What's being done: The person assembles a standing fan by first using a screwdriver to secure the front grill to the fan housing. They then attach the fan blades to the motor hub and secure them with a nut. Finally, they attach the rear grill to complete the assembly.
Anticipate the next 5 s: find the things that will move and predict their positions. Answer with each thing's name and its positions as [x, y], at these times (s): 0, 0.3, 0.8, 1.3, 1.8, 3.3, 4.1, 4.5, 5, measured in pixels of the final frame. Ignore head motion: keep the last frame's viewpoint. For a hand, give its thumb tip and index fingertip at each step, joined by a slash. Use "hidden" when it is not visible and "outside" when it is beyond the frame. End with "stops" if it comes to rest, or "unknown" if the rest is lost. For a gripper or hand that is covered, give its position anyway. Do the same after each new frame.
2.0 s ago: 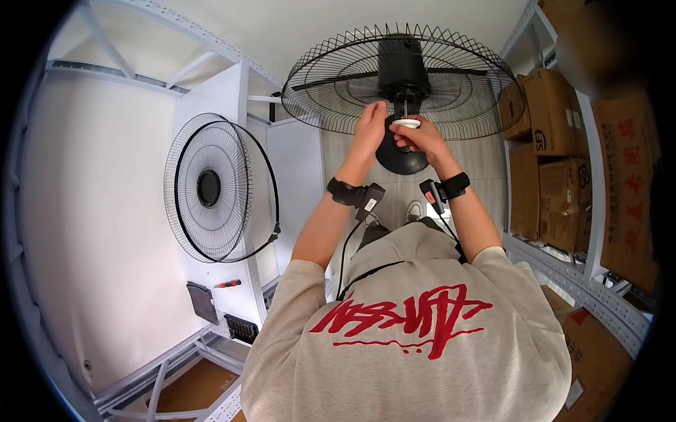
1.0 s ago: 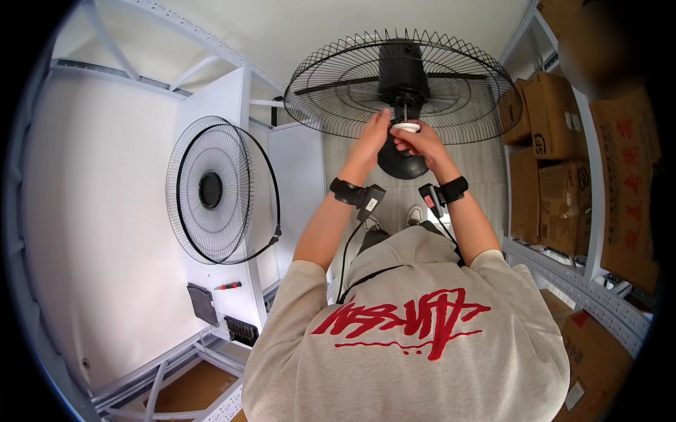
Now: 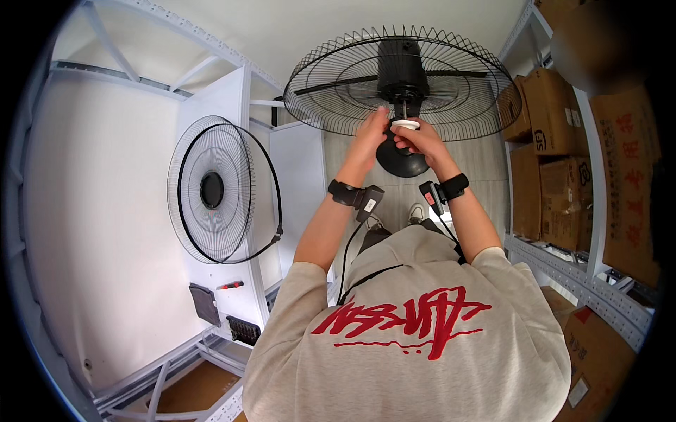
white round plastic cap nut: [407, 124] [407, 125] [407, 124] [407, 123] [407, 125] [341, 170] [214, 261] [221, 249] [232, 232]
left hand: [379, 107]/[389, 112] [377, 108]/[388, 111] [382, 111]/[393, 115] [388, 112]/[398, 114] [394, 111]/[402, 114] [344, 175]/[339, 159] [222, 258]/[210, 259] [230, 227]/[212, 219] [319, 133]/[281, 103]
right hand: [394, 127]/[399, 126] [396, 128]/[400, 127] [395, 127]/[400, 126] [394, 127]/[399, 125] [395, 129]/[401, 126] [340, 179]/[335, 153] [282, 209]/[272, 199] [311, 177]/[308, 170] [462, 141]/[468, 134]

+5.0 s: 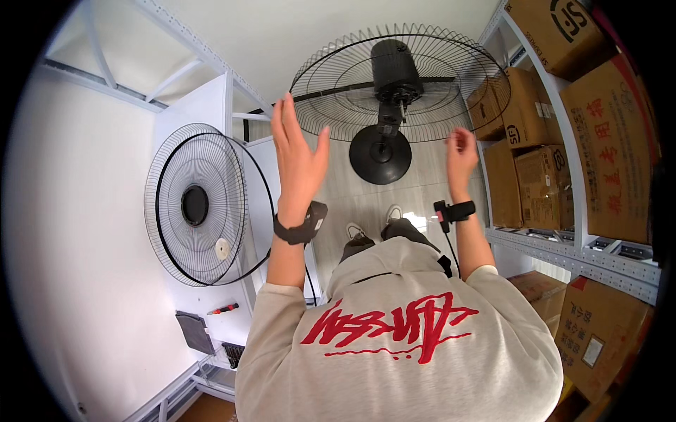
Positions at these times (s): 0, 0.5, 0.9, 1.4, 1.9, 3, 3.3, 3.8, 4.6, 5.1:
left hand: [327, 129]/[289, 97] [317, 69]/[314, 50] [304, 77]/[297, 62] [307, 129]/[281, 106] [295, 142]/[272, 122] [310, 109]/[282, 72] [305, 111]/[279, 76] [302, 110]/[275, 74] [308, 111]/[282, 78] [307, 114]/[285, 82]
right hand: [452, 136]/[456, 130] [464, 127]/[462, 129] [477, 128]/[476, 129] [487, 117]/[500, 112] [508, 104]/[509, 91] [470, 133]/[473, 137] [503, 110]/[509, 108] [490, 116]/[494, 115] [470, 133]/[478, 130] [413, 100]/[385, 108]

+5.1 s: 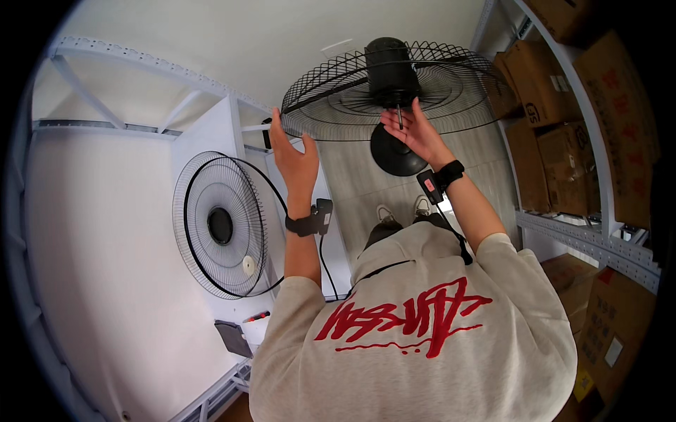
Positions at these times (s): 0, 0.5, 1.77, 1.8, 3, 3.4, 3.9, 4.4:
left hand: [305, 136]/[276, 110] [308, 143]/[280, 116] [309, 146]/[284, 119] [309, 146]/[284, 119] [291, 124]/[286, 108] [286, 108]/[284, 92] [287, 119]/[283, 106] [288, 123]/[285, 108]

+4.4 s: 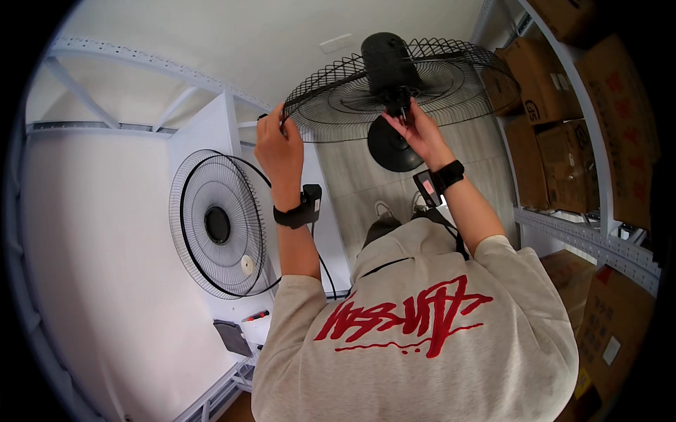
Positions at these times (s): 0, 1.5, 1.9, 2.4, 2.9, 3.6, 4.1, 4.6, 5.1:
black plastic ring nut: [399, 107] [402, 154] [347, 192] [280, 259] [237, 275] [241, 278] stops
black wire rear fan grille with open hub: [395, 91] [396, 93] [396, 93] [396, 93] [396, 93] [396, 93] [395, 93] [401, 118] [391, 147]
left hand: [286, 120]/[282, 105] [348, 164]/[320, 146] [360, 202]/[327, 178] [298, 260]/[265, 246] [248, 272]/[226, 272] [282, 213]/[251, 199] [301, 133]/[274, 125] [278, 153]/[281, 146] [265, 188]/[256, 176]
right hand: [413, 99]/[398, 106] [412, 140]/[401, 149] [357, 184]/[347, 170] [300, 252]/[281, 235] [291, 243]/[286, 240] [440, 143]/[437, 140] [488, 112]/[493, 100] [489, 133]/[489, 123] [483, 163]/[486, 145]

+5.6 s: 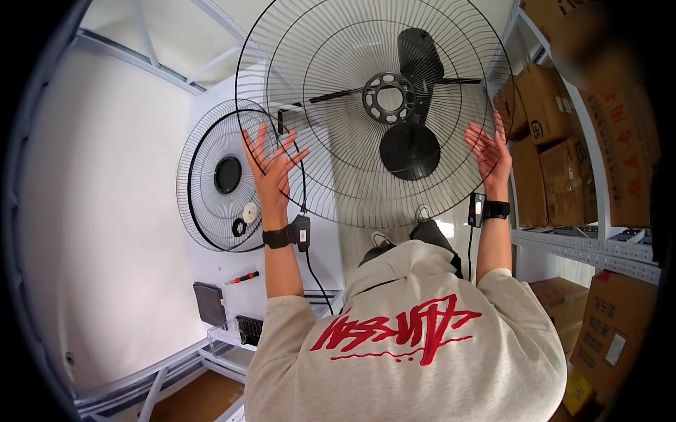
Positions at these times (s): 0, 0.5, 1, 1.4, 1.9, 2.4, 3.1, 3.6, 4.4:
black wire rear fan grille with open hub: [389, 98] [384, 65] [390, 47] [386, 38] [379, 36] [373, 35] [375, 37] [371, 42] [370, 39]
left hand: [285, 156]/[246, 130] [266, 144]/[217, 126] [260, 133]/[203, 121] [259, 134]/[202, 128] [255, 135]/[199, 131] [252, 133]/[199, 128] [263, 135]/[214, 120] [263, 147]/[212, 127] [266, 154]/[210, 132]
right hand: [498, 132]/[491, 116] [513, 112]/[509, 87] [512, 93]/[504, 78] [524, 81]/[506, 63] [526, 83]/[512, 59] [528, 86]/[514, 58] [520, 87]/[503, 58] [519, 83]/[493, 59] [505, 96]/[501, 61]

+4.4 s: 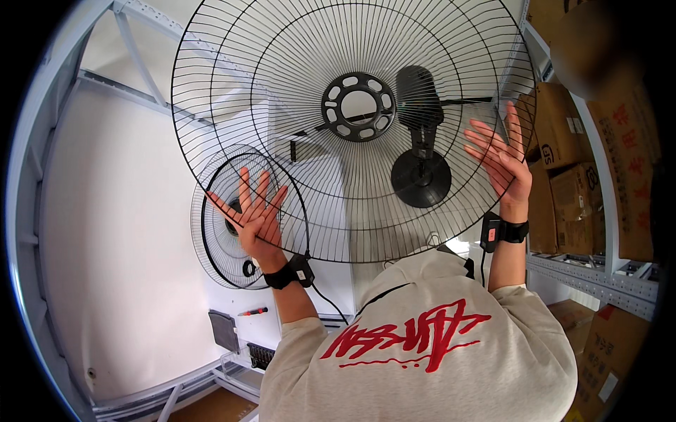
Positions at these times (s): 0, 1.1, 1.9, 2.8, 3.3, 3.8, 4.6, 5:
black wire rear fan grille with open hub: [358, 107] [363, 112] [357, 113] [349, 114] [372, 94] [379, 99] [312, 141] [307, 150]
left hand: [266, 221]/[214, 195] [268, 225]/[214, 200] [263, 226]/[213, 204] [260, 216]/[225, 189] [293, 198]/[285, 166] [300, 194]/[301, 170] [233, 260]/[213, 237] [232, 265]/[228, 257]
right hand: [505, 155]/[506, 107] [506, 149]/[501, 111] [504, 163]/[505, 113] [546, 163]/[499, 101] [430, 127]/[411, 101] [376, 119]/[364, 122] [294, 156]/[309, 164] [288, 187]/[290, 167]

